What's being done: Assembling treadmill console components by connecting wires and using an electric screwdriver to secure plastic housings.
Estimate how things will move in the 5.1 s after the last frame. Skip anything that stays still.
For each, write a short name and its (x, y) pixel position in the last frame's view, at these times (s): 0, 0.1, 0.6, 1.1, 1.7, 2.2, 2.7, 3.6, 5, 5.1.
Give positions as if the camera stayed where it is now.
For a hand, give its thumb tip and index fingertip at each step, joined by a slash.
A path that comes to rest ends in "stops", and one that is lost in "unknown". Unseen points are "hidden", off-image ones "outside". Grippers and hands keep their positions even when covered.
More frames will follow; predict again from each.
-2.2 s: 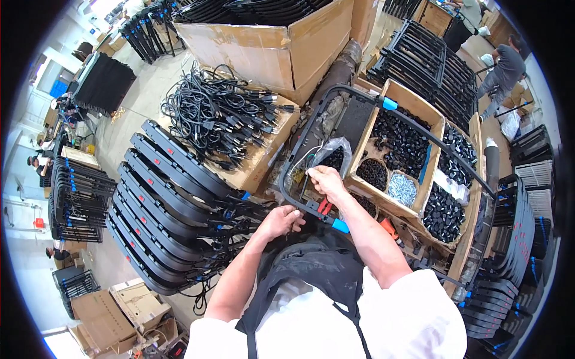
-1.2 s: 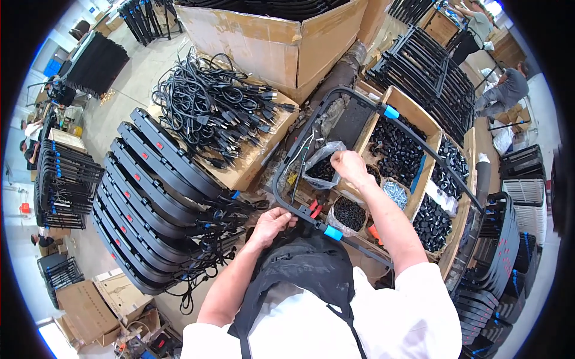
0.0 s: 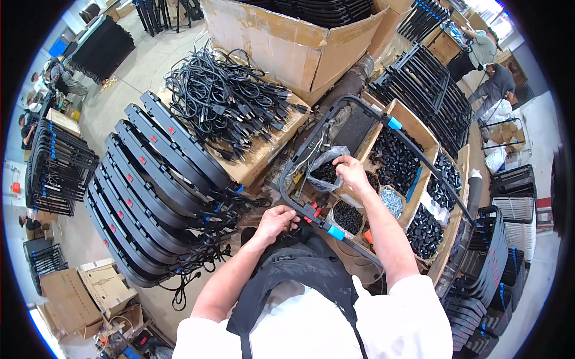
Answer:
red-handled pliers: (316, 208) (316, 208) (316, 208) (316, 208) (316, 208) (316, 208) (316, 208) (316, 208) (290, 237) (290, 238)
black power cord: (297, 193) (295, 196) (296, 200) (301, 201) (286, 216) (262, 228) (253, 231) (269, 219) (302, 222) (304, 220)
small black cord clip: (336, 165) (334, 171) (311, 239) (291, 213) (290, 220) (283, 215) stops
left hand: (291, 212)/(293, 214) (292, 211)/(294, 214) (292, 211)/(291, 214) (291, 208)/(289, 215) (287, 220)/(287, 224) (281, 221)/(285, 217) (282, 218)/(285, 217) (279, 218)/(281, 220) (286, 216)/(289, 215) (286, 216)/(288, 215)
right hand: (334, 168)/(331, 165) (337, 168)/(333, 167) (316, 239)/(313, 238) (295, 210)/(292, 209) (296, 226)/(295, 217) (291, 215)/(287, 210) (290, 216)/(286, 209) (289, 236)/(292, 224) (286, 250)/(296, 235) (284, 249)/(295, 234)

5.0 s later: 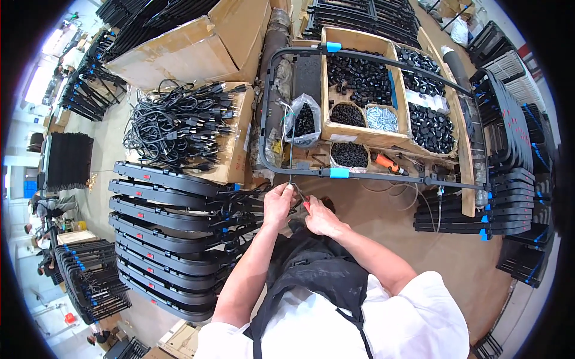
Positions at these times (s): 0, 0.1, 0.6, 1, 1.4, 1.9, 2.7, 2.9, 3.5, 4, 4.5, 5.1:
red-handled pliers: (305, 203) (303, 203) (302, 204) (301, 203) (291, 203) (287, 200) (300, 200) (324, 207) (322, 168) stops
black plastic housing cover: hidden hidden hidden hidden hidden hidden hidden hidden hidden outside outside (282, 92)
black power cord: (290, 180) (292, 177) (298, 173) (277, 174) (277, 174) (277, 174) (277, 174) (277, 174) (277, 174) (277, 174) (277, 174) hidden
left hand: (291, 186)/(294, 184) (290, 186)/(293, 184) (285, 186)/(288, 183) (283, 159)/(275, 158) (298, 154)/(289, 156) (299, 150)/(291, 153) (298, 150)/(289, 154) (300, 151)/(291, 156) (291, 160)/(282, 166) (200, 32)/(195, 24) outside (276, 144)/(268, 134)
right hand: (310, 217)/(312, 199) (308, 217)/(311, 198) (307, 225)/(308, 186) (305, 222)/(302, 186) (290, 217)/(297, 184) (281, 214)/(300, 181) (302, 216)/(307, 197) (314, 218)/(317, 213) (305, 177)/(306, 179) (356, 203)/(349, 204) (363, 165)/(354, 157) (299, 121)/(300, 120)

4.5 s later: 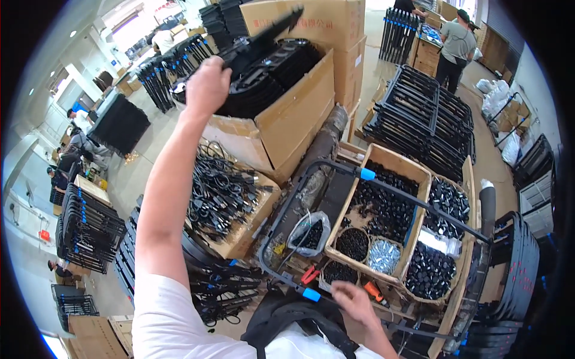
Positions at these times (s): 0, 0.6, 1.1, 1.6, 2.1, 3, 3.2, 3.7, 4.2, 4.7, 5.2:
black plastic housing cover: (256, 47) (304, 205) (303, 216) (296, 217) (298, 211) stops
orange power screwdriver: (374, 292) (374, 292) (374, 292) (374, 292) (374, 292) (379, 294) (384, 300) (372, 329) (376, 353) (394, 355) (390, 346)
left hand: (229, 72)/(221, 68) (276, 249)/(276, 235) (273, 260)/(265, 244) (291, 267)/(292, 260) (331, 283)/(345, 278) (331, 278)/(336, 276) (335, 277)/(338, 276) (335, 284)/(342, 280) (337, 279)/(339, 276) (346, 269)/(343, 272) (353, 270)/(350, 274)
right hand: (337, 295)/(336, 285) (303, 239)/(307, 235) (297, 251)/(303, 253) (333, 278)/(334, 275) (337, 341)/(334, 341) (370, 282)/(366, 284) (380, 292)/(378, 291) (359, 321)/(362, 316) (363, 344)/(376, 339) (379, 346)/(404, 337) (372, 340)/(394, 331)

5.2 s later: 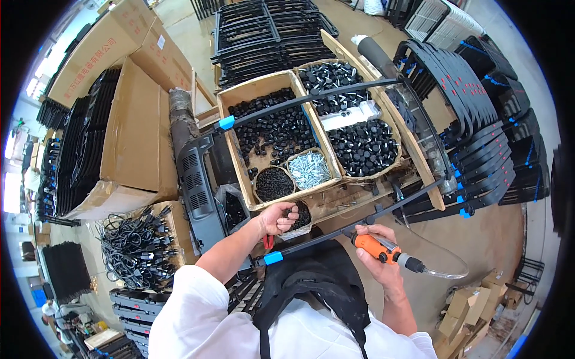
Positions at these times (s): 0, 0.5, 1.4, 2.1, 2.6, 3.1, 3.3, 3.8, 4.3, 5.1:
orange power screwdriver: (377, 249) (360, 215) (212, 205) (186, 204) (176, 198) (170, 197) (171, 197) (171, 199) (174, 201) (174, 205)
handful of small black screws: (287, 213) (294, 221) (230, 222) (212, 215) (210, 224) hidden hidden hidden hidden hidden
left hand: (294, 204)/(294, 210) (291, 204)/(299, 208) (216, 213)/(226, 211) (200, 208)/(206, 206) (198, 218)/(206, 215) (200, 224)/(199, 221) (206, 224)/(201, 220) stops
right hand: (359, 253)/(370, 229) (345, 222)/(349, 195) (221, 213)/(208, 187) (195, 214)/(184, 193) (184, 208)/(174, 188) (178, 206)/(169, 187) (178, 207)/(171, 187) (180, 208)/(171, 188) (182, 209)/(173, 191) (185, 213)/(176, 202)

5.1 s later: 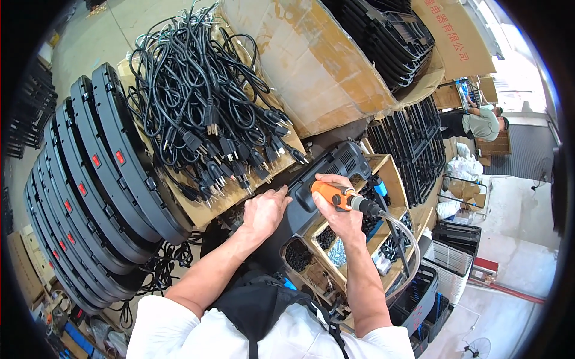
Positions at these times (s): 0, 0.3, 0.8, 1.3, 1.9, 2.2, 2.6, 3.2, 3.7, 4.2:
orange power screwdriver: (337, 196) (335, 192) (367, 253) (345, 306) (321, 322) (322, 314) (320, 312) (311, 309) (307, 305) (299, 298)
handful of small black screws: hidden hidden (287, 248) (281, 277) (279, 288) (270, 291) (265, 281) (258, 266) (252, 252) (248, 282)
left hand: (289, 202)/(284, 188) (289, 200)/(285, 188) (292, 232)/(299, 236) (291, 260)/(298, 264) (280, 272)/(290, 276) (273, 275)/(281, 280) (277, 251)/(285, 242) (273, 253)/(280, 246) (257, 238)/(263, 245) (250, 266)/(256, 273)
right hand: (315, 196)/(323, 180) (315, 194)/(325, 174) (350, 252)/(369, 233) (329, 307)/(346, 294) (306, 319)/(323, 309) (305, 311)/(323, 299) (303, 308)/(319, 296) (294, 306)/(307, 292) (289, 301)/(300, 288) (283, 296)/(289, 287)

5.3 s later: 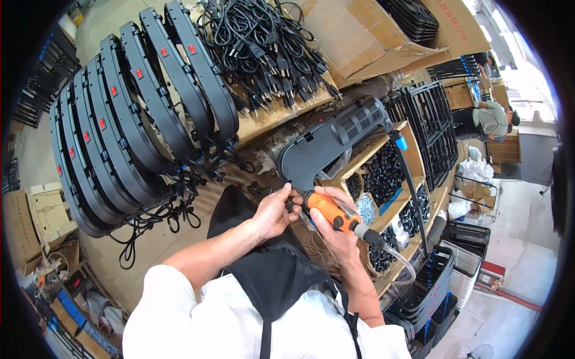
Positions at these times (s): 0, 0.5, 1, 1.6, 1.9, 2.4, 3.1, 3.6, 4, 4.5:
orange power screwdriver: (334, 214) (321, 200) (323, 199) (348, 199) (347, 169) (334, 149) hidden hidden hidden (218, 257)
handful of small black screws: (289, 206) (283, 211) (280, 206) (295, 190) (301, 192) hidden hidden hidden hidden hidden
left hand: (289, 186)/(298, 192) (288, 197)/(297, 203) (285, 186)/(291, 194) (296, 169)/(306, 175) (303, 172)/(312, 180) (295, 176)/(304, 183) (272, 176)/(276, 177) (225, 219)/(229, 217) (215, 219)/(218, 216) (199, 239)/(207, 237)
right hand: (313, 213)/(325, 192) (302, 200)/(311, 184) (307, 200)/(314, 178) (325, 198)/(341, 174) (326, 168)/(342, 147) (314, 152)/(323, 136) (332, 128)/(331, 119) (319, 146)/(321, 130) (278, 213)/(273, 201) (229, 261)/(218, 249)

